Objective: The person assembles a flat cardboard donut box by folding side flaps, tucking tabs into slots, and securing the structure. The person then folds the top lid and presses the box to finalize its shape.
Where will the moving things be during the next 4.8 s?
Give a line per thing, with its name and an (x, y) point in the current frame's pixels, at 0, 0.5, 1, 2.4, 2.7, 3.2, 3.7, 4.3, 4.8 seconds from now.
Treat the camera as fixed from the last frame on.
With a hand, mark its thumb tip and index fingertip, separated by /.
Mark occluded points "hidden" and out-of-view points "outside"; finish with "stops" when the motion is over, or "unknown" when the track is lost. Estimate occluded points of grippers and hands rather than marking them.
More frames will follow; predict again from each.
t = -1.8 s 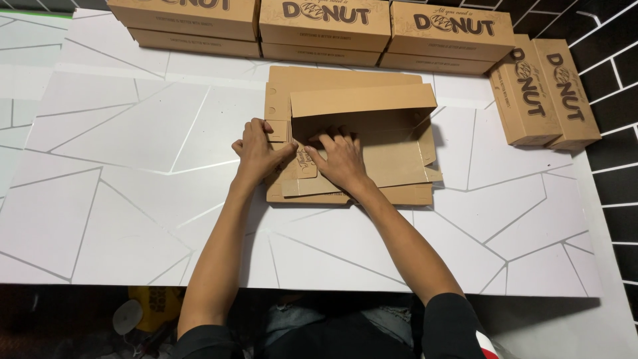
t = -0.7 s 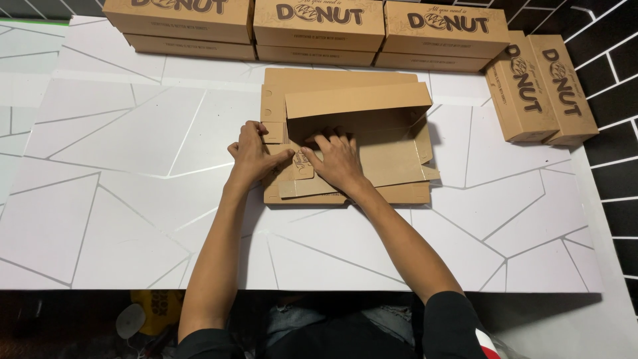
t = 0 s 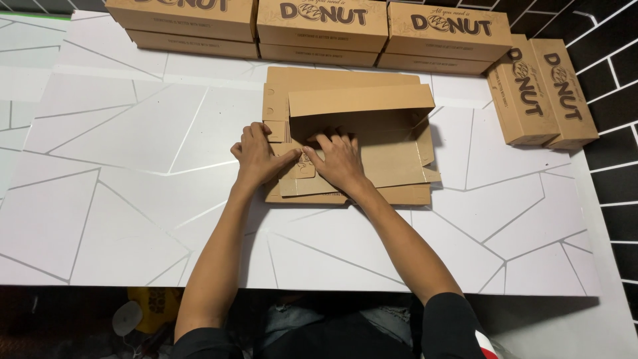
left hand: (300, 155)/(268, 134) (301, 158)/(269, 134) (304, 173)/(272, 137) (295, 139)/(264, 128) (297, 158)/(267, 129) (302, 161)/(269, 131) (300, 148)/(268, 129) (301, 153)/(269, 131) (298, 155)/(269, 132)

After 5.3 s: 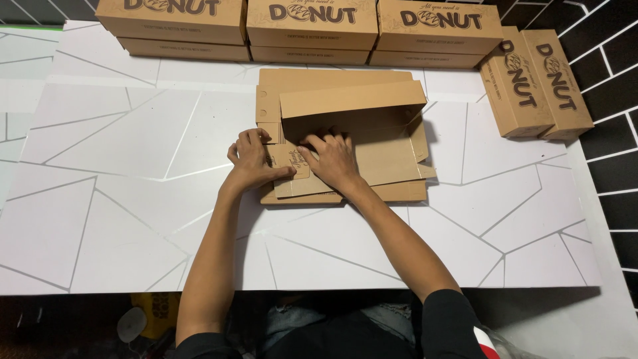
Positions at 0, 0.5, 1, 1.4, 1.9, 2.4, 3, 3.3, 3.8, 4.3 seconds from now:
left hand: (295, 177)/(267, 140) (289, 147)/(260, 132) (296, 179)/(267, 136) (287, 144)/(260, 133) (293, 175)/(264, 134) (289, 152)/(259, 131) (297, 177)/(267, 134) (288, 144)/(257, 127) (299, 179)/(266, 129) (289, 147)/(259, 128)

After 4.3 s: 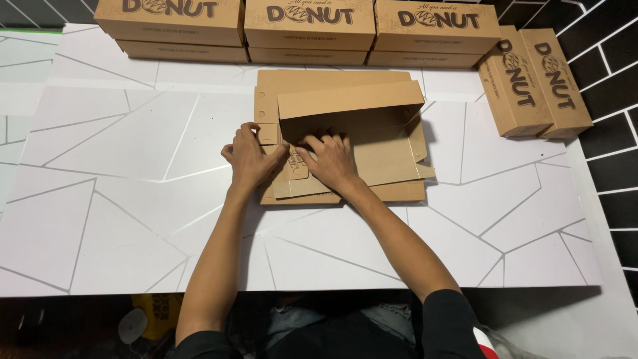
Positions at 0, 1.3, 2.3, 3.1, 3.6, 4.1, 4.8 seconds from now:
left hand: (287, 148)/(257, 128) (285, 162)/(256, 125) (286, 145)/(254, 124) (289, 147)/(258, 125) (299, 166)/(261, 123) (290, 148)/(259, 124) (289, 147)/(259, 120)

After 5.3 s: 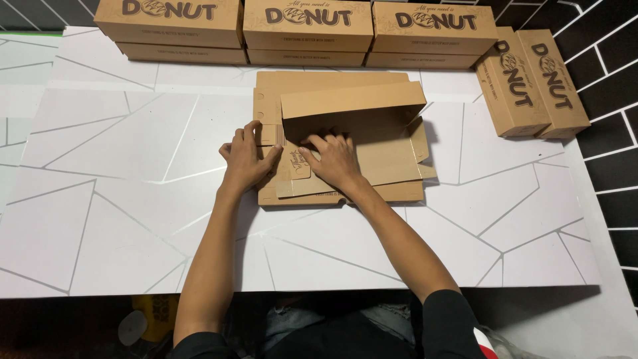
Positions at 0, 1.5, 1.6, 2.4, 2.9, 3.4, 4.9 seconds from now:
left hand: (283, 147)/(258, 121) (300, 164)/(259, 117) (295, 148)/(256, 117) (299, 182)/(263, 121) (297, 151)/(258, 120) (304, 180)/(264, 121) (290, 149)/(256, 121)

